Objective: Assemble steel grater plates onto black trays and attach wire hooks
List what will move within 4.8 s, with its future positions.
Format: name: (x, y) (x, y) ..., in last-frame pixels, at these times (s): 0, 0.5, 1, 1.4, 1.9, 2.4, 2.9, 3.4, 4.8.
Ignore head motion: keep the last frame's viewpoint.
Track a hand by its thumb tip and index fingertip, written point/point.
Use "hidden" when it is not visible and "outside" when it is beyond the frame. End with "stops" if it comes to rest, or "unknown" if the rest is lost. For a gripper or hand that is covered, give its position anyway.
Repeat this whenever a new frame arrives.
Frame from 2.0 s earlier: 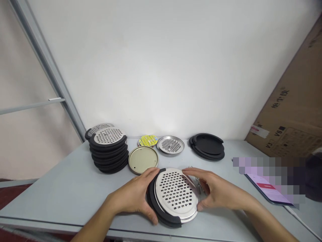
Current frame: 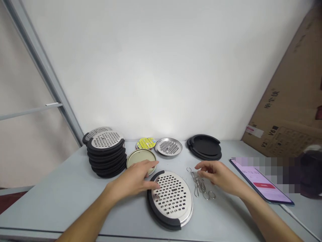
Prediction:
wire hook: (190, 171) (190, 171) (190, 171) (190, 171) (190, 171) (190, 171) (190, 171) (190, 171) (178, 171)
small metal clip: hidden hidden hidden hidden (187, 181) (179, 166) (176, 170) (174, 172) (175, 167)
left hand: (161, 188)/(161, 163) (173, 170)/(174, 165) (171, 169)/(174, 167) (174, 172)/(175, 173) (178, 183)/(175, 175) (175, 174)/(176, 164) (174, 168)/(176, 169) (175, 168)/(175, 168) (176, 165)/(178, 169)
right hand: (198, 170)/(196, 170) (197, 168)/(194, 169) (193, 177)/(185, 171) (191, 181)/(188, 180) (194, 183)/(190, 183) (190, 176)/(186, 176) (190, 165)/(188, 166) (192, 168)/(192, 172) (178, 167)/(176, 170)

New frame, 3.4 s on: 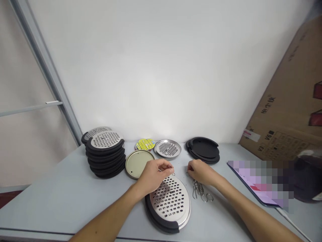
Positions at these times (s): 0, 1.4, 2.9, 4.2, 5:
wire hook: (189, 173) (177, 172) (174, 170) (176, 172) (174, 169)
left hand: (174, 169)/(174, 169) (175, 167)/(177, 171) (171, 165)/(171, 173) (172, 166)/(170, 174) (171, 164)/(171, 171)
right hand: (191, 171)/(191, 174) (177, 168)/(175, 171) (176, 173)/(172, 176) (178, 173)/(176, 181) (178, 169)/(175, 177)

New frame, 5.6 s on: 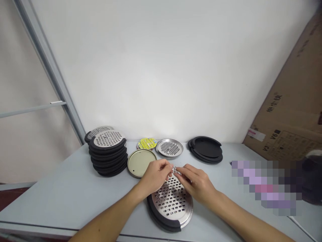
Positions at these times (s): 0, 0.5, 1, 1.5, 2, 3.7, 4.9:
black round tray: (168, 204) (168, 204) (168, 204) (168, 204) (167, 204) (168, 205) (195, 209)
perforated steel grater plate: (172, 200) (172, 200) (172, 200) (172, 200) (172, 200) (180, 203) hidden
wire hook: (176, 171) (179, 174) (176, 169) (178, 166) (179, 165) (187, 159) (190, 158)
small metal clip: (173, 169) (176, 171) (174, 168) (176, 165) (177, 164) (184, 162) hidden
left hand: (173, 163)/(172, 174) (175, 170)/(176, 173) (173, 164)/(174, 170) (174, 168)/(176, 167) (180, 186)/(175, 173) (178, 181)/(181, 178) (183, 181)/(187, 182)
right hand: (178, 175)/(174, 172) (176, 178)/(174, 160) (178, 172)/(173, 168) (181, 168)/(178, 169) (181, 166)/(180, 170) (187, 161)/(185, 160) (188, 161)/(186, 160)

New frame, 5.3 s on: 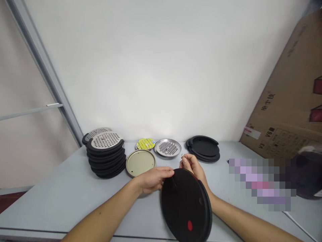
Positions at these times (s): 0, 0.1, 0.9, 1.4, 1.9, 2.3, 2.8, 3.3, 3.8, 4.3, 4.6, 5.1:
black round tray: (186, 205) (180, 204) (168, 208) stops
wire hook: (184, 157) (181, 158) (174, 166) (172, 171) (170, 175) (169, 175) (168, 177) stops
small metal clip: hidden hidden (171, 165) (170, 170) (168, 175) (166, 175) (165, 177) (165, 177) (165, 178) stops
left hand: (176, 173)/(177, 177) (174, 171)/(176, 176) (171, 175)/(167, 184) (172, 179)/(170, 182) (169, 172)/(169, 175) (166, 175)/(167, 174) (163, 177)/(164, 177) (162, 176)/(166, 177) (160, 178)/(165, 179) (159, 178)/(164, 181) stops
right hand: (183, 159)/(181, 160) (181, 160)/(180, 163) (174, 167)/(174, 171) (173, 172)/(171, 174) (172, 175)/(169, 177) (171, 176)/(167, 175) (172, 180)/(165, 179) (171, 179)/(166, 180) (173, 179)/(170, 181) (173, 181)/(171, 185) stops

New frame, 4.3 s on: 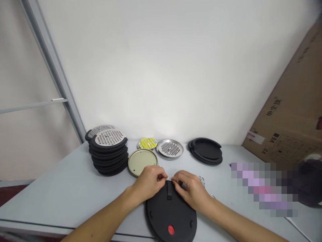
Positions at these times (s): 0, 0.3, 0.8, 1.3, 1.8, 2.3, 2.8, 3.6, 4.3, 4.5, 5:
wire hook: (172, 179) (172, 180) (172, 180) (174, 181) (172, 179) (171, 179) (170, 178) (171, 181) (174, 182) (174, 182) (171, 173)
left hand: (163, 178)/(168, 182) (163, 179)/(168, 182) (164, 180)/(168, 184) (166, 181)/(171, 184) (166, 179)/(173, 179) (166, 179)/(172, 178) (164, 176)/(171, 177) (167, 179)/(170, 181) (170, 177)/(171, 182) (170, 177)/(170, 183) (167, 170)/(168, 174)
right hand: (176, 182)/(174, 186) (177, 182)/(174, 186) (177, 183)/(174, 187) (178, 184)/(177, 189) (176, 182)/(171, 183) (175, 180)/(169, 182) (175, 180)/(168, 181) (175, 182)/(169, 184) (175, 184)/(172, 187) (175, 184)/(171, 188) (174, 175)/(167, 170)

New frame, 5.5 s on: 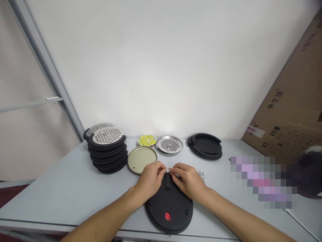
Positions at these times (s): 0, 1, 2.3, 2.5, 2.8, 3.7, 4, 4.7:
right hand: (173, 173)/(167, 172) (174, 173)/(167, 173) (176, 176)/(170, 177) (176, 177)/(170, 177) (176, 177)/(171, 179) (177, 177)/(176, 182) stops

